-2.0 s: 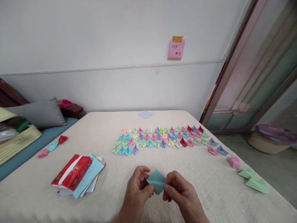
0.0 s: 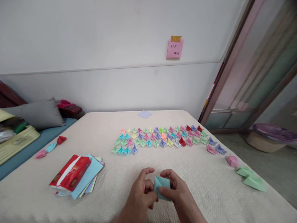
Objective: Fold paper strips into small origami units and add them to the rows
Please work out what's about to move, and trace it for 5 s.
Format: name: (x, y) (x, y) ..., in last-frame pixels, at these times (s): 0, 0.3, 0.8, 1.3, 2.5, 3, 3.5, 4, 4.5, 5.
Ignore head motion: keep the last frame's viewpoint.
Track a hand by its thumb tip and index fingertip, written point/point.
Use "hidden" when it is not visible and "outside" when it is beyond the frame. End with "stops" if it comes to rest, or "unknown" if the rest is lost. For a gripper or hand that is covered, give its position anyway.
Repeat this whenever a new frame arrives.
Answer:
teal origami paper: (162, 187) (166, 198) (163, 196) (159, 188) (158, 191) (159, 196) (158, 190) (158, 190) (159, 191) (159, 194)
left hand: (156, 195)/(155, 172) (158, 194)/(156, 172) (155, 191)/(155, 171) (157, 188)/(160, 182) (157, 189)/(157, 185) (155, 194)/(156, 199) (157, 191)/(155, 191) (155, 189)/(152, 180) (156, 191)/(154, 181) (159, 196)/(157, 181)
right hand: (159, 187)/(162, 178) (166, 192)/(165, 179) (166, 180)/(164, 183) (162, 185)/(163, 191) (161, 187)/(161, 189) (163, 194)/(165, 199) (166, 194)/(161, 200) (164, 191)/(160, 186) (160, 192)/(161, 197) (160, 190)/(166, 200)

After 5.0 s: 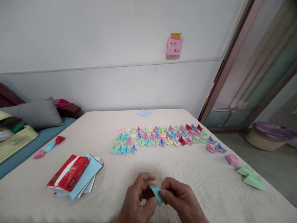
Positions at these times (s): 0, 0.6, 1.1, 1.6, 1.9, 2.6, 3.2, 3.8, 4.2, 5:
teal origami paper: (158, 195) (159, 196) (158, 196) (158, 198) (158, 197) (156, 186) (156, 190) (157, 195) (156, 192) (155, 186)
left hand: (158, 196)/(155, 181) (152, 187)/(155, 175) (158, 190)/(154, 199) (154, 185)/(152, 199) (157, 188)/(153, 198) (158, 190)/(158, 194) (160, 193)/(157, 202) (157, 188)/(156, 192) (156, 185)/(153, 191) (157, 192)/(152, 183)
right hand: (158, 190)/(165, 200) (160, 192)/(166, 201) (157, 191)/(165, 201) (157, 191)/(165, 202) (156, 190)/(161, 199) (162, 183)/(161, 186) (160, 189)/(159, 195) (157, 189)/(160, 196) (158, 185)/(159, 192) (157, 189)/(162, 190)

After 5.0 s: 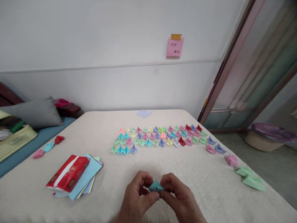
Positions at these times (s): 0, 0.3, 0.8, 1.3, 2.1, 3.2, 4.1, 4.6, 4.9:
teal origami paper: (156, 186) (156, 194) (155, 195) (151, 192) (156, 187) (156, 191) (155, 186) stops
left hand: (158, 193)/(153, 184) (155, 191)/(151, 179) (155, 185)/(152, 195) (151, 182)/(146, 192) (154, 188)/(152, 189) (155, 192)/(153, 194) (159, 189)/(157, 192) (156, 189)/(154, 197) (157, 189)/(154, 197)
right hand: (158, 190)/(162, 190) (154, 197)/(158, 198) (151, 198)/(153, 203) (147, 197)/(149, 203) (155, 190)/(158, 187) (156, 190)/(158, 195) (162, 194)/(159, 196) (159, 191)/(163, 186) (161, 188)/(163, 186)

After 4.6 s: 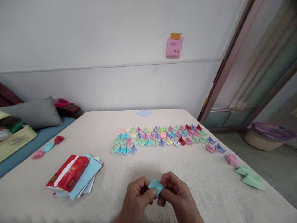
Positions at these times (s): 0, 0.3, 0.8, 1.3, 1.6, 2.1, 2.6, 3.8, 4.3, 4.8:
teal origami paper: (156, 186) (156, 186) (156, 188) (156, 189) (156, 191) (156, 181) (162, 200) (156, 193) (154, 190) (155, 190)
left hand: (156, 189)/(153, 196) (157, 189)/(154, 197) (159, 189)/(153, 198) (156, 185)/(156, 200) (158, 188)/(155, 200) (158, 184)/(159, 192) (160, 199)/(162, 205) (155, 190)/(154, 194) (157, 191)/(153, 183) (157, 192)/(154, 182)
right hand: (159, 191)/(162, 185) (161, 187)/(163, 185) (159, 185)/(159, 192) (157, 183)/(160, 195) (156, 185)/(162, 197) (159, 179)/(162, 191) (162, 204)/(161, 195) (160, 194)/(161, 198) (161, 195)/(158, 192) (159, 190)/(160, 199)

